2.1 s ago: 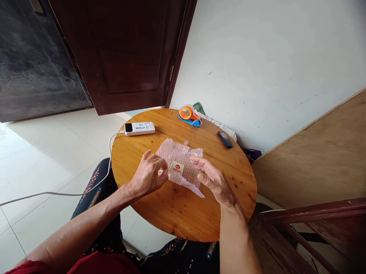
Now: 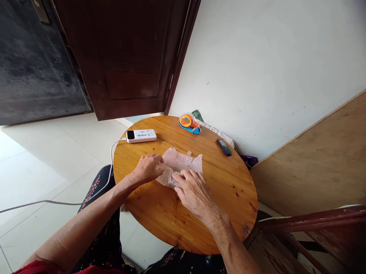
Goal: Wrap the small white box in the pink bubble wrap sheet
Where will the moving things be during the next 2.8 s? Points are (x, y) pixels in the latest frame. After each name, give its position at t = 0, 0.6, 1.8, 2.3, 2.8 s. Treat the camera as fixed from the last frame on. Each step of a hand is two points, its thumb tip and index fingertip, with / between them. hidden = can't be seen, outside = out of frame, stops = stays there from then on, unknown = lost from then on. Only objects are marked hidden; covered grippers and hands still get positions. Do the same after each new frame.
pink bubble wrap sheet: (179, 168) (175, 167) (188, 179) stops
left hand: (160, 168)/(161, 163) (162, 170)/(161, 171) (176, 182)/(178, 186) stops
right hand: (178, 185)/(174, 181) (175, 184)/(174, 181) (198, 187)/(199, 179) (188, 190)/(187, 182) (191, 186)/(196, 192)

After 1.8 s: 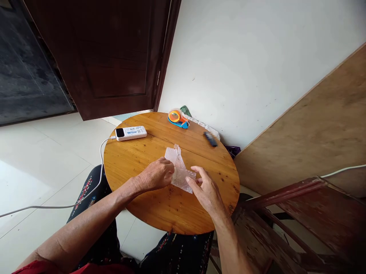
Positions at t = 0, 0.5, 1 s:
right hand: (188, 177)/(189, 169) (179, 180)/(179, 173) (183, 176)/(187, 181)

